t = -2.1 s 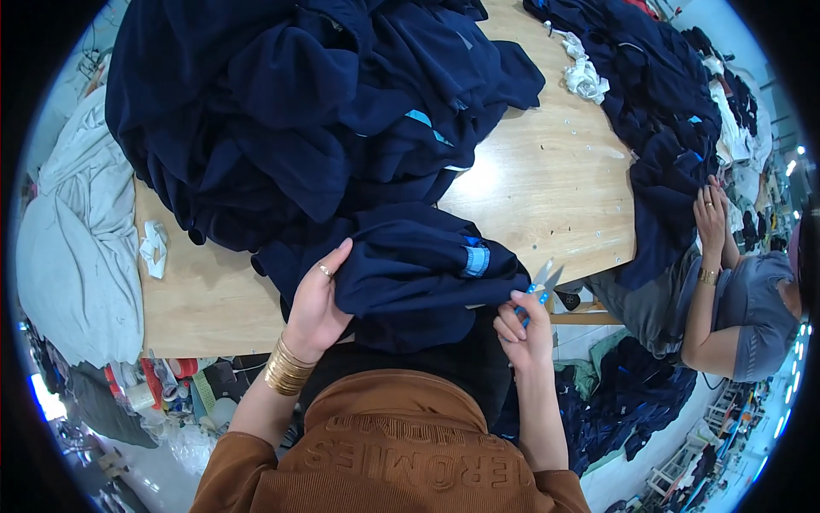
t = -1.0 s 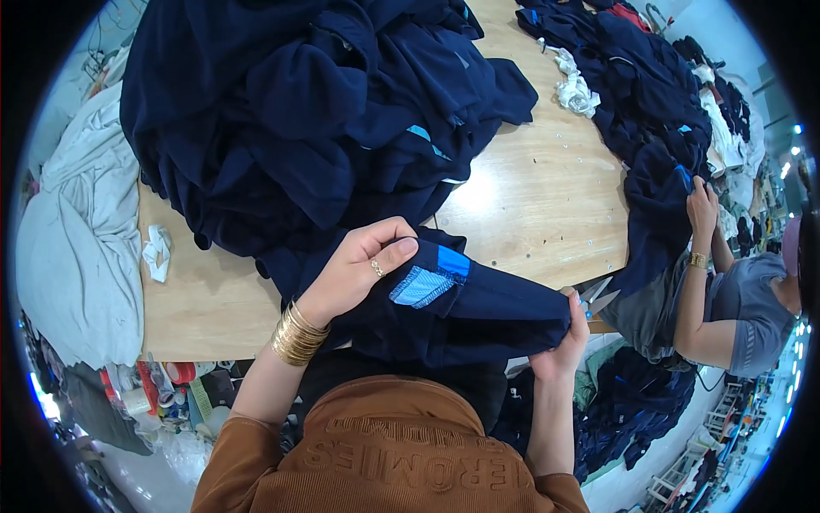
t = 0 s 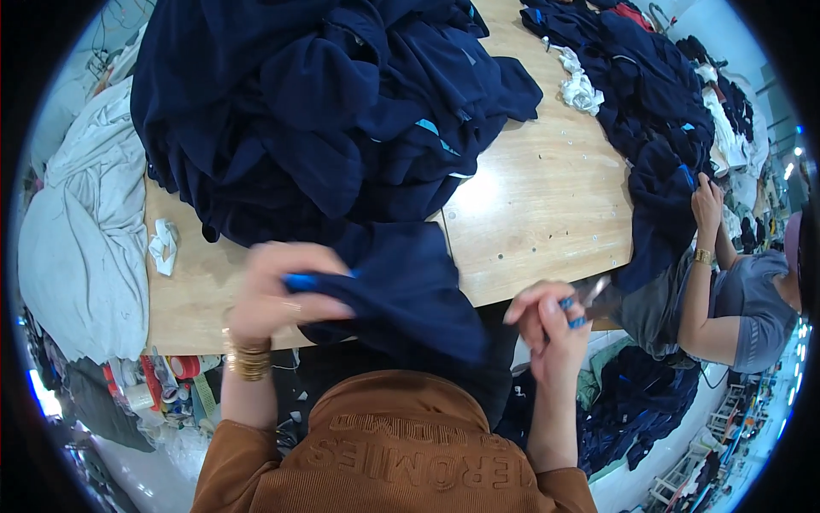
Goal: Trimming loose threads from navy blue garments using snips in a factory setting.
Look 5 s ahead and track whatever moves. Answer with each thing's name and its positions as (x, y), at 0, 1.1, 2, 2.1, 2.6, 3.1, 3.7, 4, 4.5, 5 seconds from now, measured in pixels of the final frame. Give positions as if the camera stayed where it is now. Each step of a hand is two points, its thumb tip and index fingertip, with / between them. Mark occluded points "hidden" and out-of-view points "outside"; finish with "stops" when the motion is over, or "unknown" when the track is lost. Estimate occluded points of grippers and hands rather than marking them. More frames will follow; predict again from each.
navy garment with blue stripes: (391, 289) (364, 302) (391, 315) (395, 313) (396, 302) (407, 309) (358, 295) (387, 314) (406, 306) (406, 307)
blue thread snips: (580, 304) (525, 258) (536, 296) (556, 296) (544, 336) (524, 352) (518, 334) (503, 261) (591, 288) (594, 291)
left hand: (344, 308)/(340, 284) (173, 240)/(165, 234) (489, 261)/(495, 261) (486, 274)/(476, 278) (378, 237)/(394, 229) (408, 281)/(415, 270) (444, 304)/(431, 308) (462, 237)/(463, 221) (465, 254)/(457, 266) (467, 258)/(460, 268)
right hand: (536, 295)/(527, 291) (523, 264)/(527, 247) (508, 286)/(512, 280) (523, 290)/(528, 283) (525, 311)/(522, 303) (506, 325)/(505, 315) (493, 327)/(499, 310) (485, 264)/(491, 264) (560, 283)/(557, 287) (565, 285)/(561, 293)

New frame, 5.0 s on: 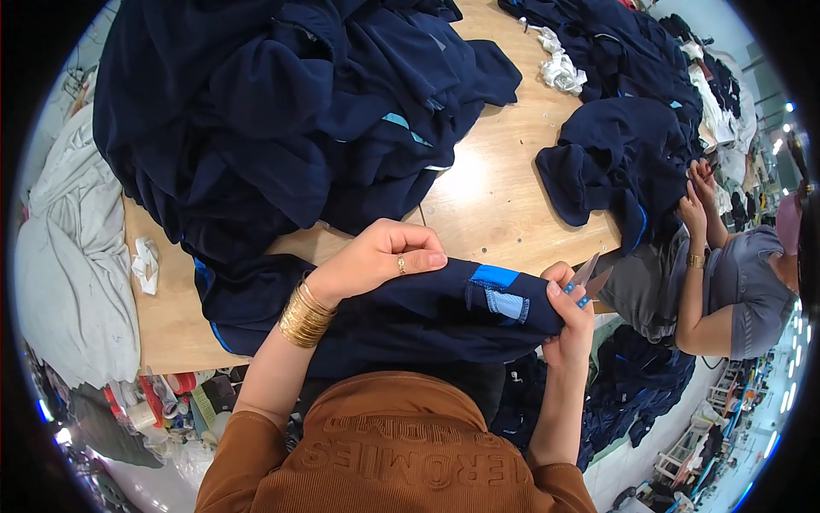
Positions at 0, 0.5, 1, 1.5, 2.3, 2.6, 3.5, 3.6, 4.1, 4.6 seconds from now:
navy garment with blue stripes: (384, 314) (356, 291) (356, 300) (351, 304) (355, 303) (355, 303) (355, 304) (355, 303) (356, 304) (383, 303)
blue thread snips: (583, 285) (496, 302) (498, 306) (496, 316) (497, 319) (497, 318) (498, 329) (496, 329) (495, 327) (519, 219)
left hand: (444, 259)/(438, 270) (414, 322)/(419, 326) (438, 304)/(450, 297) (446, 311)/(447, 314) (448, 311)/(453, 316) (449, 315)/(454, 317) (447, 308)/(446, 324) (447, 307)/(446, 326) (444, 311)/(446, 325) (389, 232)/(387, 211)
right hand: (552, 280)/(547, 288) (481, 300)/(488, 282) (466, 307)/(472, 305) (477, 323)/(499, 300) (482, 325)/(504, 310) (482, 325)/(504, 309) (479, 333)/(502, 321) (478, 332)/(502, 319) (479, 328)/(503, 316) (511, 229)/(524, 207)

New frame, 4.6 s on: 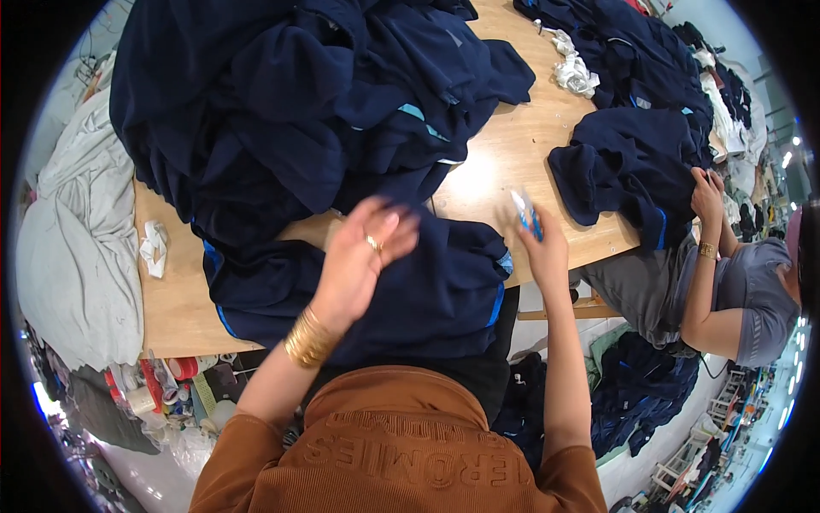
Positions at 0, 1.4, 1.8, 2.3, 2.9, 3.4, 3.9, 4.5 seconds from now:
navy garment with blue stripes: (391, 292) (384, 289) (373, 290) (411, 331) (508, 349) (554, 306) (516, 335) (552, 366)
blue thread snips: (528, 215) (511, 165) stops
left hand: (400, 220)/(398, 200) (392, 225)/(417, 240) (377, 229)/(402, 231) (439, 310)/(440, 314) (596, 479)/(566, 462) (491, 302)/(511, 246) (420, 235)/(442, 235) (591, 370)/(576, 378)
right hand: (519, 225)/(532, 204) (446, 335)/(481, 255) (467, 311)/(482, 258) (513, 290)/(516, 253) (536, 336)/(533, 314) (578, 353)/(571, 341) (624, 369)/(615, 363) (541, 359)/(548, 335)

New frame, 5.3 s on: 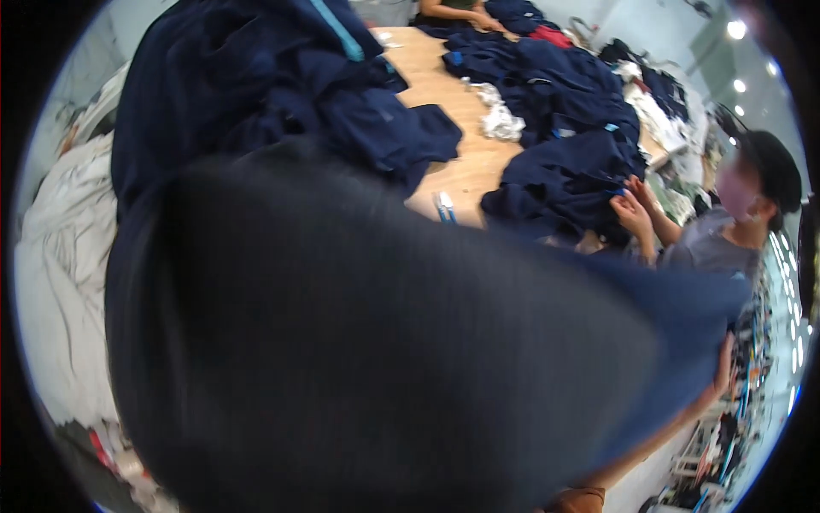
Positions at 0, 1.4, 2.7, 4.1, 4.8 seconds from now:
navy garment with blue stripes: (397, 333) (307, 339) (303, 345) (337, 336) (351, 327)
left hand: (218, 200)/(316, 190) (235, 361)/(223, 340) (242, 364)/(244, 360) (284, 361)/(291, 347) (284, 344)/(283, 328)
right hand: (703, 340)/(701, 312) (319, 280)/(318, 281) (314, 313)/(311, 303) (430, 299)/(438, 293) (461, 232)/(458, 235)

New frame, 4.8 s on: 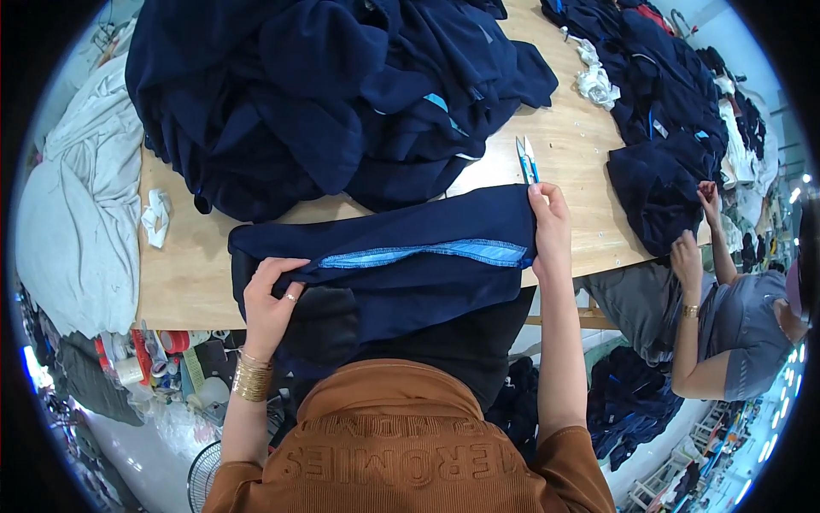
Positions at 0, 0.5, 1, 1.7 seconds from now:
navy garment with blue stripes: (384, 276) (393, 283) (351, 206) (368, 281)
left hand: (301, 284)/(302, 265) (243, 260)/(258, 266) (155, 214)/(151, 184) (265, 355)/(257, 314)
right hand: (533, 187)/(528, 190) (565, 201)/(557, 201) (743, 183)/(733, 161) (541, 300)/(543, 302)

